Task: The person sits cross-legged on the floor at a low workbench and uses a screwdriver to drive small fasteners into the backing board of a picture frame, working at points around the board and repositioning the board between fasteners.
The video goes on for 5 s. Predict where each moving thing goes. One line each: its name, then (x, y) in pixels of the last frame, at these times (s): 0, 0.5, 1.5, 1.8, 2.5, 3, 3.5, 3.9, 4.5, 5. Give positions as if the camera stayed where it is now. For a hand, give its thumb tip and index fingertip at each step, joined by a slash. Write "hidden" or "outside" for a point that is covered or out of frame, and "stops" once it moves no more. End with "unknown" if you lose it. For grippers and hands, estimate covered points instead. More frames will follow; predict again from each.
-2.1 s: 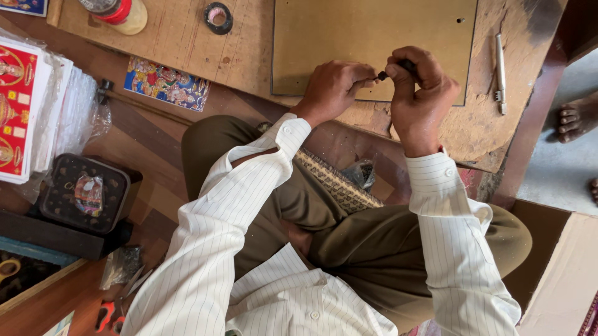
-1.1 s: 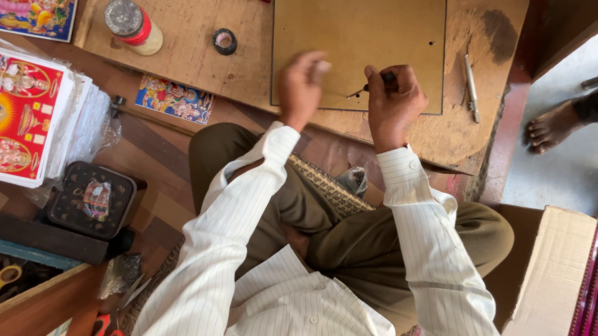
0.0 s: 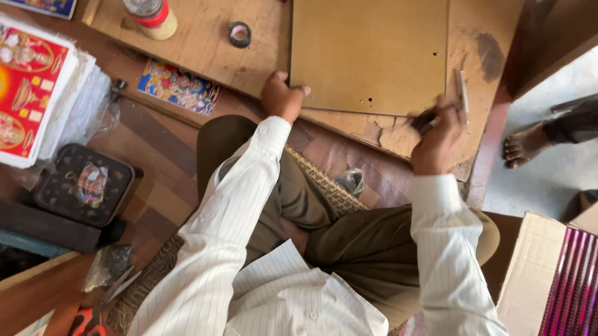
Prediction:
brown backing board: (369, 47) (359, 71) (349, 60) (354, 55) (377, 83) (362, 49) (352, 61) stops
black-handled screwdriver: (420, 121) (416, 147) hidden hidden (350, 181) (369, 168) (389, 154) stops
left hand: (307, 88)/(293, 77) (352, 149)/(347, 148) (380, 135)/(375, 140) (351, 152)/(349, 145) (346, 146)/(347, 145) (352, 113)/(349, 108) (374, 120)/(376, 117) (370, 122)/(375, 117) (375, 122)/(377, 118) (377, 117)/(375, 116)
right hand: (434, 108)/(432, 102) (414, 123)/(414, 112) (350, 181)/(355, 177) (352, 173)/(355, 173) (363, 148)/(358, 154) (377, 142)/(382, 144) (378, 142)/(378, 142) stops

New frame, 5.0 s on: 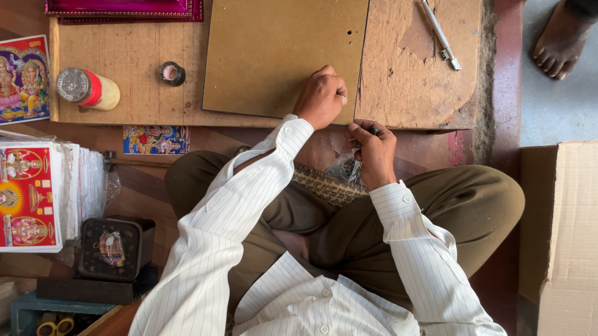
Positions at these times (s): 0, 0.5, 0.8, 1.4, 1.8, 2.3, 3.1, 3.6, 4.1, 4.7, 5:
black-handled screwdriver: (367, 140) (377, 147) (389, 97) (377, 82) (359, 66) (357, 65) (361, 68) (359, 70) (359, 67) (361, 72) (358, 72)
left hand: (343, 98)/(340, 98) (341, 96)/(339, 94) (339, 91)/(345, 92) (346, 93)/(347, 94) (356, 90)/(360, 83) (357, 89)/(357, 84) (359, 87)/(356, 83) (358, 88)/(357, 86) (354, 85)/(356, 83) (357, 88)/(356, 86) (357, 89)/(357, 85)
right hand: (352, 125)/(353, 123) (375, 121)/(380, 110) (394, 82)/(409, 61) (381, 81)/(395, 44) (369, 67)/(365, 34) (366, 66)/(360, 34) (362, 65)/(365, 42) (356, 64)/(360, 42) (368, 65)/(369, 37) (364, 61)/(364, 33) (360, 66)/(363, 32)

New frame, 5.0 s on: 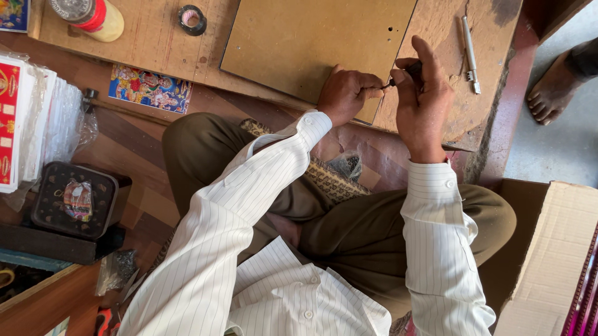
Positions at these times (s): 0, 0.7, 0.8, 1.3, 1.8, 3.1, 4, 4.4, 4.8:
black-handled screwdriver: (397, 78) (401, 80) (399, 78) (400, 79) (396, 82) (398, 84) (401, 91) (398, 89) (394, 88)
right hand: (400, 72)/(415, 40) (396, 71)/(423, 43) (402, 80)/(418, 51) (408, 77)/(415, 60) (401, 74)/(405, 59) (404, 70)/(410, 64) (396, 74)/(415, 82) (400, 74)/(404, 70) (401, 86)/(404, 67)

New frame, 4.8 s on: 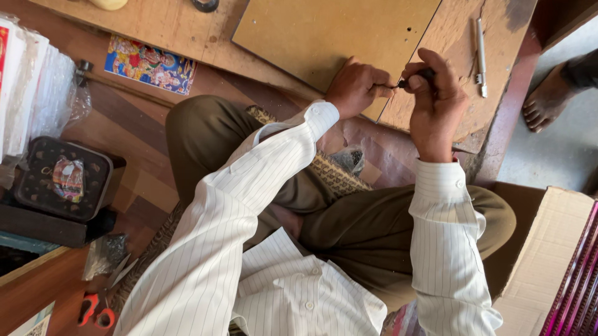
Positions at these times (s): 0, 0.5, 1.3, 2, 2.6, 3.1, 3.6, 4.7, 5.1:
brown backing board: (335, 35) (335, 35) (335, 35) (335, 35) (335, 35) (335, 35) (335, 35) (335, 35) (354, 14)
black-handled screwdriver: (409, 81) (411, 79) (412, 78) (409, 78) (406, 73) (460, 92) (440, 100) (421, 93) (407, 95)
left hand: (396, 93)/(390, 92) (394, 91)/(391, 94) (392, 93)/(387, 90) (396, 101)/(375, 89) (395, 100)/(375, 90) (371, 96)/(371, 96) (375, 89)/(372, 86) (392, 68)/(399, 71) (291, 0)/outside
right hand: (417, 79)/(422, 60) (406, 66)/(425, 68) (408, 73)/(426, 46) (403, 63)/(418, 39) (397, 71)/(416, 38) (476, 73)/(490, 54) (443, 84)/(450, 65) (407, 76)/(401, 79) (392, 85)/(388, 89)

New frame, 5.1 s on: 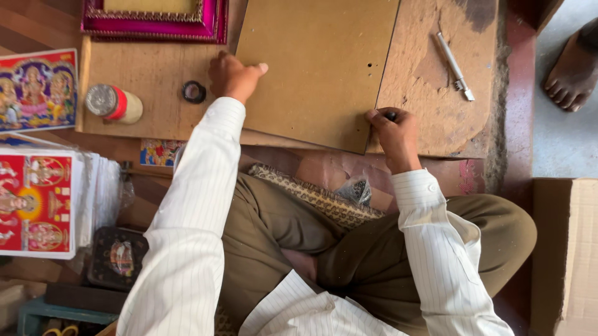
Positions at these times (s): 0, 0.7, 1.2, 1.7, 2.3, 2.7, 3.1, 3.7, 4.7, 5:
brown backing board: (316, 63) (289, 106) (296, 72) (316, 55) (289, 76) stops
black-handled screwdriver: (390, 116) (393, 143) (396, 172) (396, 135) (377, 186) (375, 198) (378, 200) (386, 197) (396, 115) (401, 113)
left hand: (264, 68)/(232, 52) (118, 95)/(92, 53) (211, 67)/(200, 47) (260, 69)/(249, 59) (365, 160)/(367, 152) (361, 169)/(365, 158) (365, 170)/(368, 161) (357, 174)/(368, 161) (350, 113)/(350, 110) (353, 113)/(352, 110)
right hand: (371, 111)/(370, 116) (453, 213)/(440, 215) (391, 140)/(383, 142) (385, 101)/(381, 104) (380, 147)/(372, 145) (382, 159)/(376, 160) (382, 157)/(379, 158) (380, 161)/(377, 162) (377, 119)/(378, 111) (379, 114)/(380, 109)

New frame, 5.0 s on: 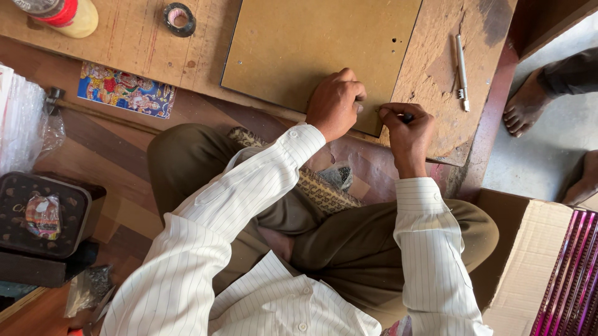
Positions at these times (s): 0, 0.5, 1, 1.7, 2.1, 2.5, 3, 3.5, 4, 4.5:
black-handled screwdriver: (405, 118) (400, 120) (412, 122) (415, 126) (419, 104) (414, 105) (413, 104) (411, 101) (413, 101) (415, 107)
left hand: (358, 106)/(359, 102) (364, 103)/(365, 105) (366, 102)/(368, 105) (370, 109)/(369, 110) (367, 108)/(373, 111) (364, 108)/(372, 114) (366, 110)/(372, 113) stops
right hand: (383, 112)/(384, 108) (382, 117)/(381, 110) (388, 117)/(392, 109) (411, 123)/(438, 93) (423, 100)/(459, 79) (414, 97)/(453, 75) (408, 93)/(447, 77) (411, 95)/(449, 73) (412, 95)/(446, 74) (412, 97)/(461, 81)

